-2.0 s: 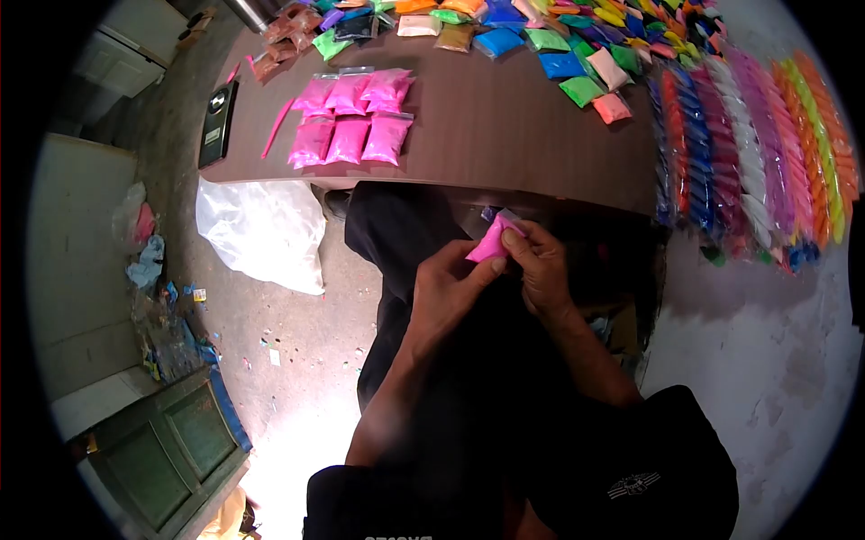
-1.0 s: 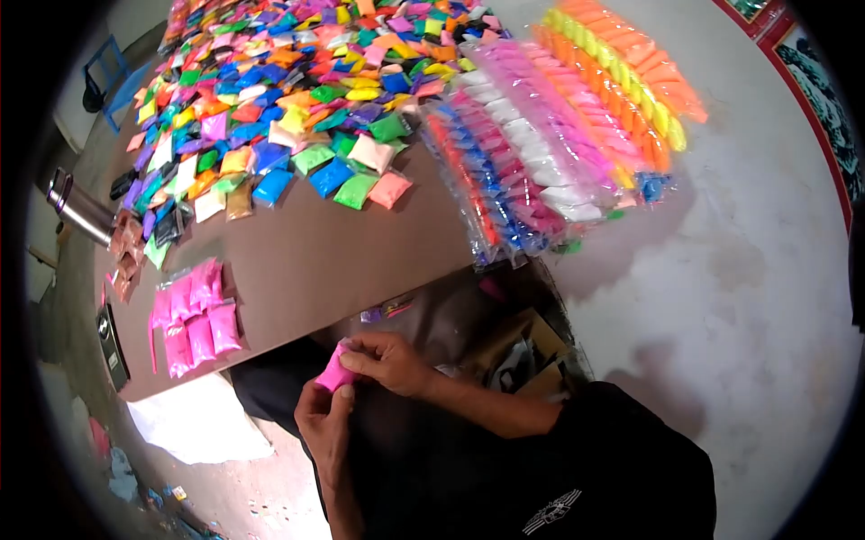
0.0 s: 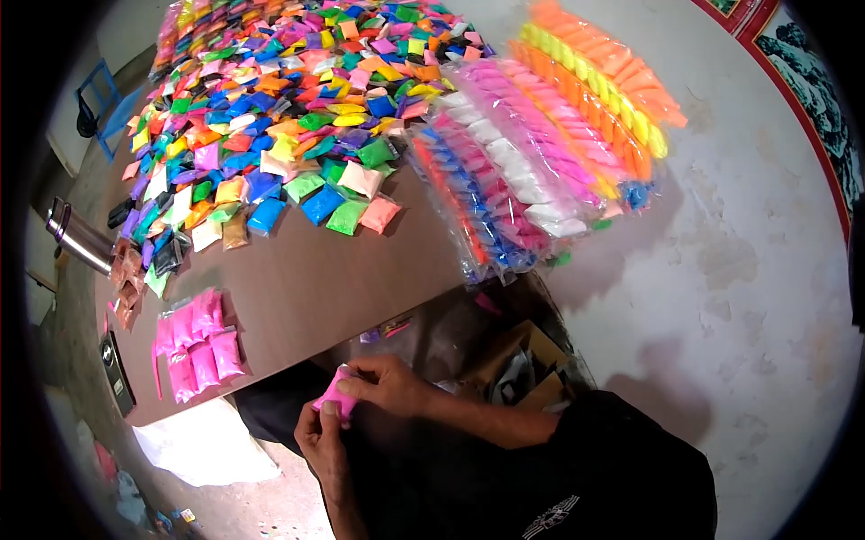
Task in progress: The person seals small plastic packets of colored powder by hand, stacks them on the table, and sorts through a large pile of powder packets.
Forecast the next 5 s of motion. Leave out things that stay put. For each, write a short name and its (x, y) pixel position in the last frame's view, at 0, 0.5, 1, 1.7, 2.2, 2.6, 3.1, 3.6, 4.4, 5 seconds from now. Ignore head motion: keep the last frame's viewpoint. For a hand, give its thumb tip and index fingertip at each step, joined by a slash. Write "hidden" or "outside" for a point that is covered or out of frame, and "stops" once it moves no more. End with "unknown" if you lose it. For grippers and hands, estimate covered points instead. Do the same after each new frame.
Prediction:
bright pink powder packet: (338, 394) (337, 371) (322, 291) (313, 292) (307, 288) (311, 292) (324, 305) stops
left hand: (326, 400)/(340, 411) (291, 404)/(317, 408) (211, 440)/(226, 440) (165, 411)/(163, 412) (145, 372)/(144, 373) (214, 363)/(212, 348) (312, 329)/(310, 322) (304, 318)/(303, 312) (299, 313)/(300, 313) (309, 320)/(309, 316)
right hand: (343, 385)/(345, 384) (338, 359)/(337, 356) (320, 278)/(322, 258) (320, 276)/(320, 258) (313, 301)/(314, 280) (320, 312)/(316, 255) (333, 326)/(325, 264) (332, 316)/(325, 259) (331, 320)/(325, 256) (328, 323)/(325, 256)

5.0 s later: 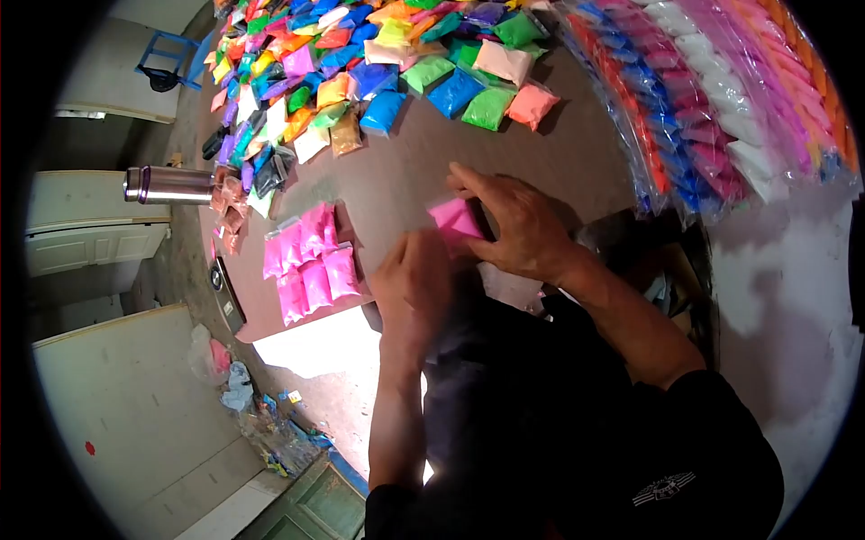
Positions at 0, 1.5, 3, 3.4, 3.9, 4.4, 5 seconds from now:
bright pink powder packet: (456, 221) (458, 222) (452, 221) (451, 223) (474, 211) (492, 221) (495, 220)
thin pink plastic tool: hidden (417, 233) hidden (443, 236) (414, 251) (469, 245) (467, 223)
left hand: (437, 242)/(438, 238) (410, 247)/(410, 250) (423, 254)/(420, 253) (432, 251)/(426, 250) (408, 268)/(405, 266) (466, 255)/(459, 249) (459, 239)/(456, 237)
right hand: (462, 245)/(459, 164) (558, 269)/(547, 244) (464, 248)/(460, 219) (464, 249)/(458, 222) (485, 237)/(479, 207) (501, 226)/(505, 207) (504, 240)/(510, 218)

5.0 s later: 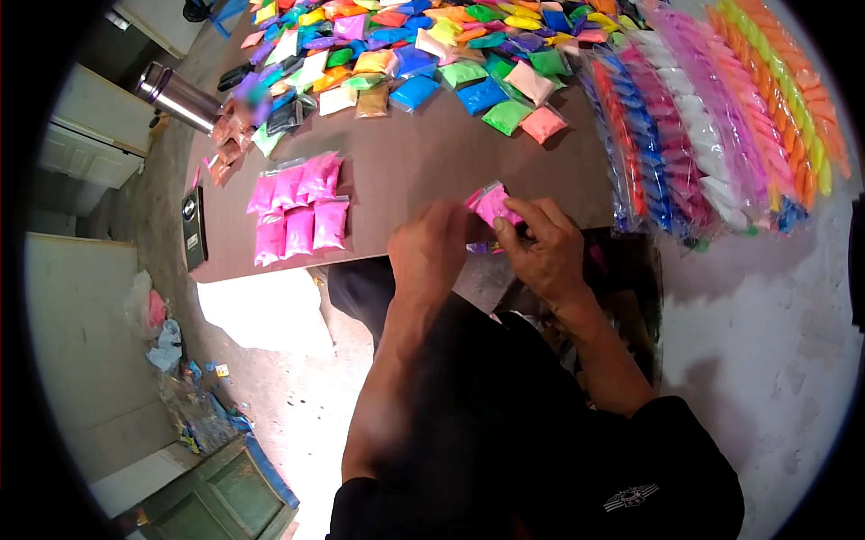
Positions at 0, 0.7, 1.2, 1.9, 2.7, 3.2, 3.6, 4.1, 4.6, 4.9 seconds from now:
bright pink powder packet: (495, 205) (498, 206) (494, 212) (497, 213) (489, 207) (510, 195) (506, 209) (505, 209) (506, 209) (492, 206)
thin pink plastic tool: (470, 201) (482, 192) (468, 203) (463, 199) (457, 194) (476, 194) hidden hidden hidden (419, 236)
left hand: (461, 212)/(458, 211) (471, 201)/(468, 199) (459, 217)/(454, 217) (483, 227)/(477, 230) (455, 209)/(449, 209) (474, 211)/(467, 207) (490, 221)/(484, 219) (491, 222)/(487, 221) (482, 215)/(473, 221) (413, 250)/(409, 250)
right hand: (501, 222)/(510, 204) (506, 222)/(513, 208) (500, 222)/(511, 215) (515, 210)/(519, 212) (513, 197)/(499, 210) (521, 212)/(523, 204) (523, 215)/(521, 205) (524, 214)/(520, 205) (523, 211)/(517, 203) (506, 219)/(501, 208)

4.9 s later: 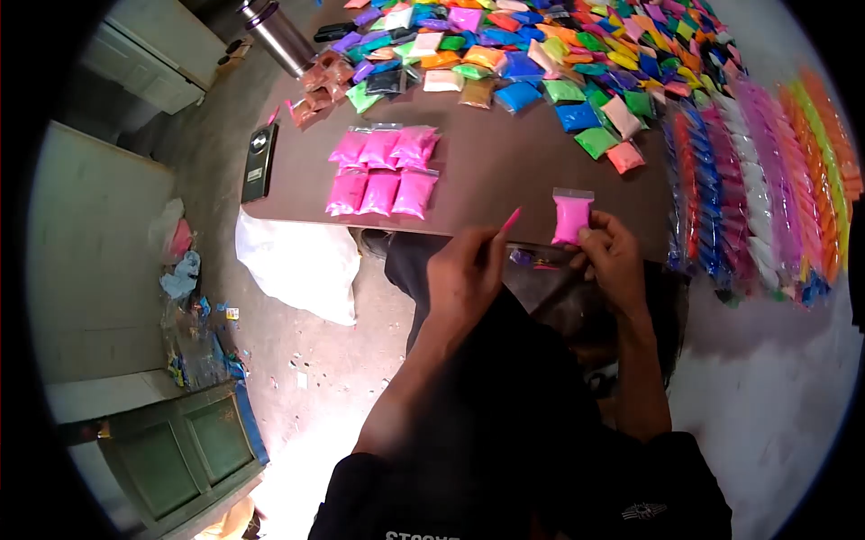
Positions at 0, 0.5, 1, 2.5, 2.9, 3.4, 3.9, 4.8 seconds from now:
bright pink powder packet: (572, 217) (415, 199) (378, 192) stops
thin pink plastic tool: (508, 224) hidden hidden (497, 226) (534, 173) (541, 154) (531, 170) (534, 151)
left hand: (500, 236)/(495, 235) (468, 272)/(464, 272) (455, 276)/(450, 271) (489, 236)/(485, 233) (520, 183)/(519, 179) (541, 166)/(537, 164) (520, 179)/(519, 173) (532, 159)/(533, 154)
right hand: (583, 231)/(579, 221) (420, 207)/(423, 201) (380, 192)/(390, 190) (523, 167)/(524, 183) (563, 125)/(558, 139) (573, 95)/(568, 105) (614, 38)/(615, 42) (623, 47)/(631, 42)

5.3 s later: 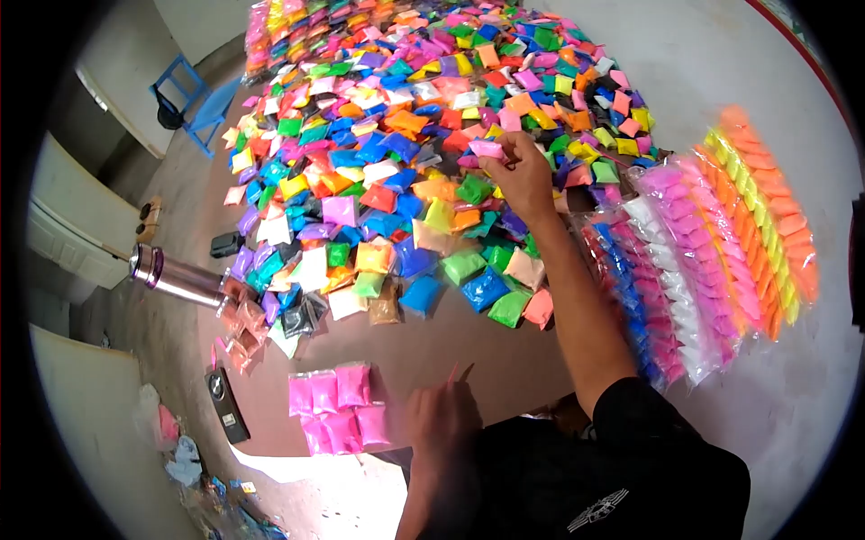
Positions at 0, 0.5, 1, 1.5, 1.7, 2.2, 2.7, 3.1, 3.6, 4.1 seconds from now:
thin pink plastic tool: (453, 377) (451, 374) (452, 373) (451, 375) (451, 372) (450, 377) (452, 370) (454, 365) (450, 367) (450, 354)
light pink powder packet: (485, 148) (477, 149) (489, 145) (498, 150) (501, 152) (509, 156) stops
white powder packet: (424, 92) (424, 92) (424, 92) (424, 92) (424, 92) (424, 92) (424, 92) (404, 93) (349, 127) (360, 138)
right hand: (479, 161)/(493, 143) (479, 157)/(484, 141) (489, 150)/(497, 135) (494, 145)/(505, 146) (510, 126)/(517, 129) (517, 99)/(524, 96) (497, 75)/(504, 73) (395, 98)/(417, 87) (350, 137)/(347, 122) (367, 149)/(366, 136)

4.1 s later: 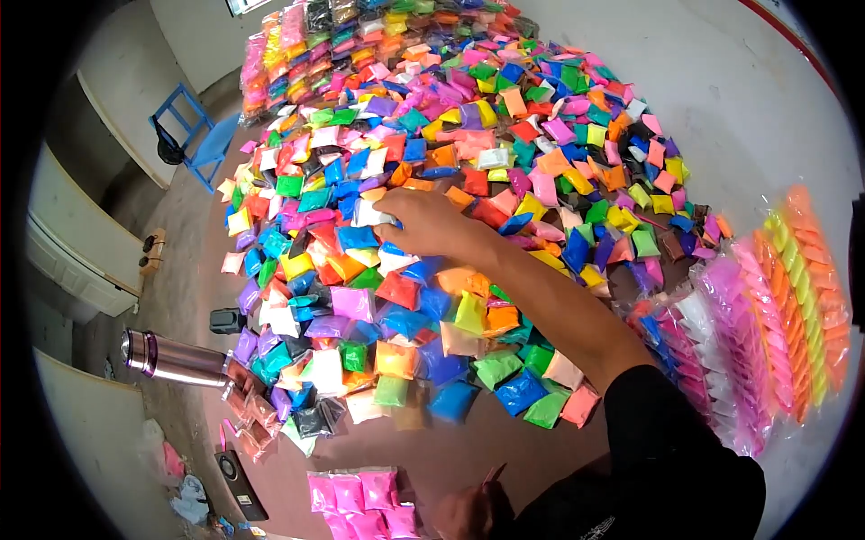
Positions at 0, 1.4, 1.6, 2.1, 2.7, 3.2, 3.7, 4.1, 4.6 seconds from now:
white powder packet: (372, 211) (449, 175) (449, 175) (449, 175) (449, 175) (449, 175) (449, 175) (449, 175) hidden
pale orange powder packet: hidden (474, 173) (477, 187) (487, 186) (487, 186) (487, 186) (487, 186) (487, 186) hidden
yellow-green powder packet: (596, 135) (596, 135) (596, 135) (596, 135) (550, 134) (541, 152) (541, 152) hidden hidden
pink powder packet: hidden hidden hidden hidden hidden (567, 114) (556, 106) (531, 111) (479, 364)
left hand: (496, 493)/(495, 494) (482, 490)/(481, 483) (481, 493)/(480, 486) (484, 480)/(483, 474) (488, 475)/(487, 469) (488, 474)/(487, 470) (486, 467)/(484, 463) (482, 487)/(481, 485) (483, 491)/(479, 493)
right hand: (381, 230)/(379, 210) (469, 175)/(477, 169) (480, 172)/(486, 171) (592, 152)/(612, 147) (544, 141)/(560, 134) (571, 126)/(574, 127) (553, 116)/(552, 116) (529, 118)/(546, 108) (478, 379)/(476, 352)

